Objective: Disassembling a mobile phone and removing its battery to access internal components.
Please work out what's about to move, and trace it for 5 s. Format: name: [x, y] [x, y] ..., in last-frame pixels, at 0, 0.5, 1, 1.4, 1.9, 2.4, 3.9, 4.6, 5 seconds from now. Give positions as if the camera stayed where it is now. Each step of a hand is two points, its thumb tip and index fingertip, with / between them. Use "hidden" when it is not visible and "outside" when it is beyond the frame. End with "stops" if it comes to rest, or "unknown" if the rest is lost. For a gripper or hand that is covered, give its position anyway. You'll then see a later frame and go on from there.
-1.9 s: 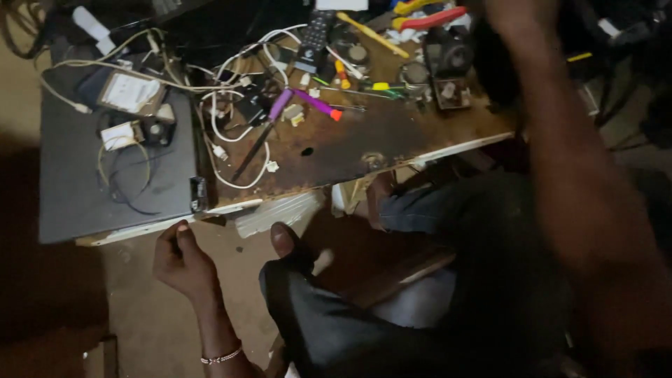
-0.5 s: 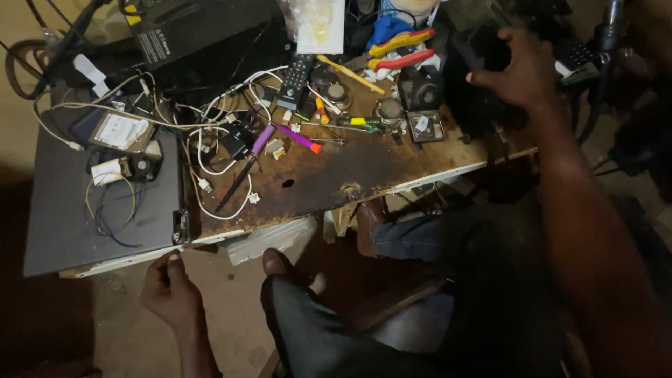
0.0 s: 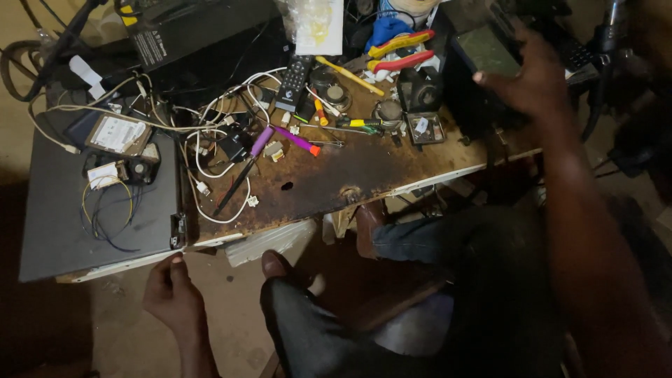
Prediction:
left hand: [174, 264]/[177, 255] [175, 261]/[179, 255] [175, 261]/[179, 255] [174, 258]/[179, 255] [172, 257]/[177, 252] [156, 261]/[162, 255] [157, 265]/[162, 258] [141, 274]/[149, 266] [138, 274]/[142, 265]
right hand: [478, 79]/[511, 27] [472, 88]/[512, 21] [480, 78]/[520, 25] [461, 67]/[507, 21] unknown

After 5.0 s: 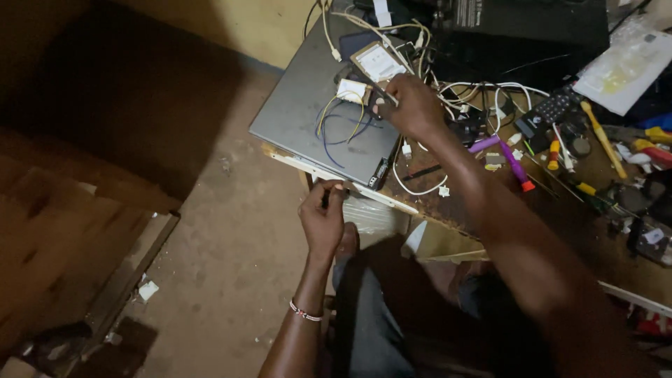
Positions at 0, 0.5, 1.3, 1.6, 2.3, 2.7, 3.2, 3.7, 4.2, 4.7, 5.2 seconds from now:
opened black keypad phone with white-backed screen: [364, 97] [370, 108] [367, 110] [381, 95] [384, 98] [413, 67] [432, 260] [437, 255] [436, 241] stops
left hand: [335, 188]/[343, 183] [332, 188]/[339, 184] [333, 188]/[339, 183] [336, 189]/[343, 186] [337, 190]/[345, 189] [341, 189]/[349, 190] [398, 219]/[420, 233] [421, 241]/[442, 245] [420, 235]/[430, 222] [425, 238]/[435, 220] [428, 247]/[436, 224]
right hand: [383, 108]/[390, 97] [392, 120]/[396, 101] [367, 125]/[369, 97] [377, 113]/[385, 88] [387, 118]/[394, 92] [416, 94]/[420, 65] [466, 269]/[448, 236] [469, 267]/[453, 238] [448, 268]/[451, 255] [447, 269]/[451, 250] [444, 269]/[446, 250]

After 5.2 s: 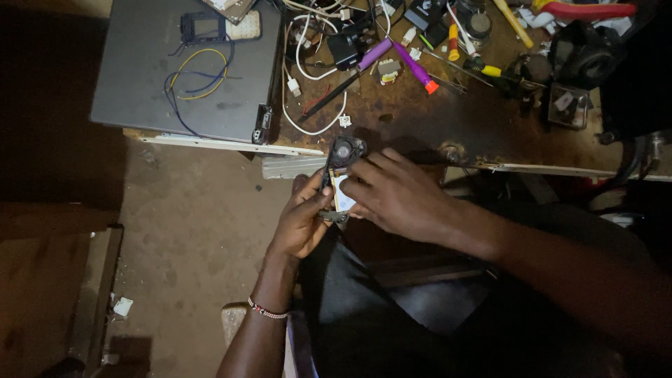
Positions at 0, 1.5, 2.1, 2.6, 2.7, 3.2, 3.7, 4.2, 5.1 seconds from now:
opened black keypad phone with white-backed screen: [341, 180] [350, 182] [349, 183] [348, 183] [348, 182] [348, 199] [342, 206] [335, 194] [333, 175]
left hand: [331, 190]/[339, 161] [349, 223]/[354, 170] [355, 222]/[351, 172] [347, 216]/[341, 169] [348, 217]/[343, 167] [338, 219]/[353, 178] [294, 181]/[353, 184] [283, 172]/[324, 175] [285, 174]/[312, 165]
right hand: [347, 210]/[344, 188] [382, 163]/[369, 146] [354, 207]/[351, 188] [358, 212]/[348, 185] [371, 195]/[355, 173] [367, 196]/[342, 178] [351, 220]/[347, 189] [340, 216]/[338, 187] [336, 205]/[337, 160]

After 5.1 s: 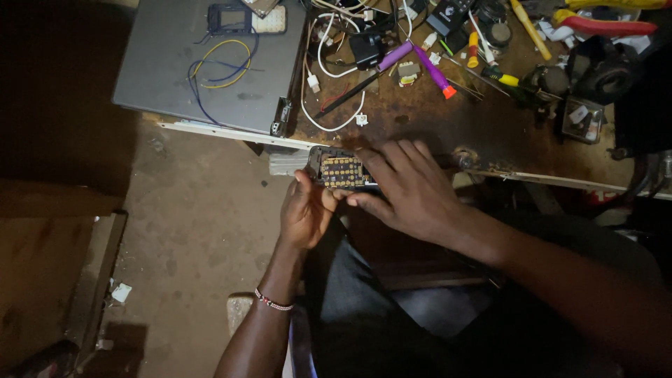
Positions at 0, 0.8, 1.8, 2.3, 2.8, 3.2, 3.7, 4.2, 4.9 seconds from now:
opened black keypad phone with white-backed screen: [350, 171] [359, 176] [367, 175] [370, 180] stops
left hand: [301, 168]/[328, 160] [315, 177]/[343, 159] [351, 186]/[347, 157] [354, 189]/[349, 156] [357, 189]/[358, 158] [352, 183]/[359, 165] [350, 186]/[356, 165] [353, 186]/[357, 162] [351, 185]/[361, 172]
right hand: [352, 200]/[355, 156] [354, 198]/[357, 163] [353, 202]/[367, 168] [357, 192]/[368, 164] [358, 192]/[368, 170] [359, 191]/[367, 167] [357, 195]/[365, 168] [357, 192]/[369, 163] [356, 190]/[367, 159]

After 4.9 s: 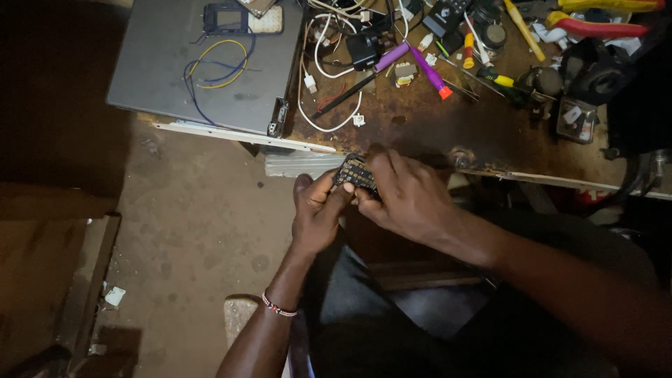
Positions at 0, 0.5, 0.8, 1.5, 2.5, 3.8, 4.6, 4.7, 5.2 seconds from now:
opened black keypad phone with white-backed screen: [365, 181] [365, 186] [367, 189] [368, 192] [373, 175] [344, 172] [349, 176] [350, 177] [349, 182]
left hand: [350, 184]/[359, 171] [349, 184]/[359, 176] [352, 188]/[358, 171] [358, 182]/[359, 167] [355, 194]/[351, 180] [349, 208]/[346, 156] [346, 211]/[352, 158] [349, 210]/[355, 157] [345, 204]/[354, 158]
right hand: [355, 189]/[366, 158] [365, 175]/[369, 154] [369, 175]/[368, 163] [363, 181]/[364, 174] [392, 139]/[381, 130] [368, 167]/[371, 158] [370, 169]/[368, 161] [372, 163]/[368, 156] [366, 180]/[369, 164]

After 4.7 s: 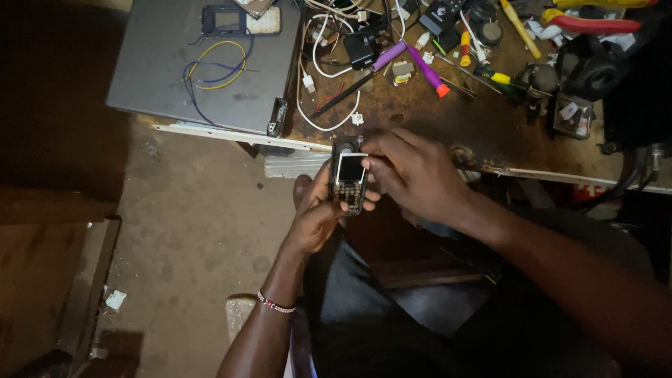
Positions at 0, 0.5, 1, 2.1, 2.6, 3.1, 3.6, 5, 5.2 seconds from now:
left hand: [347, 208]/[353, 156] [344, 202]/[352, 157] [322, 175]/[346, 145] [316, 177]/[343, 145] [317, 179]/[344, 143] [318, 183]/[342, 145] [319, 184]/[345, 148] [314, 177]/[342, 150] [313, 174]/[342, 148]
right hand: [370, 161]/[365, 154] [364, 178]/[367, 162] [361, 192]/[344, 162] [351, 190]/[350, 163] [349, 186]/[346, 154] [350, 186]/[349, 159] [350, 189]/[349, 168] [349, 202]/[340, 193] [347, 202]/[338, 192]

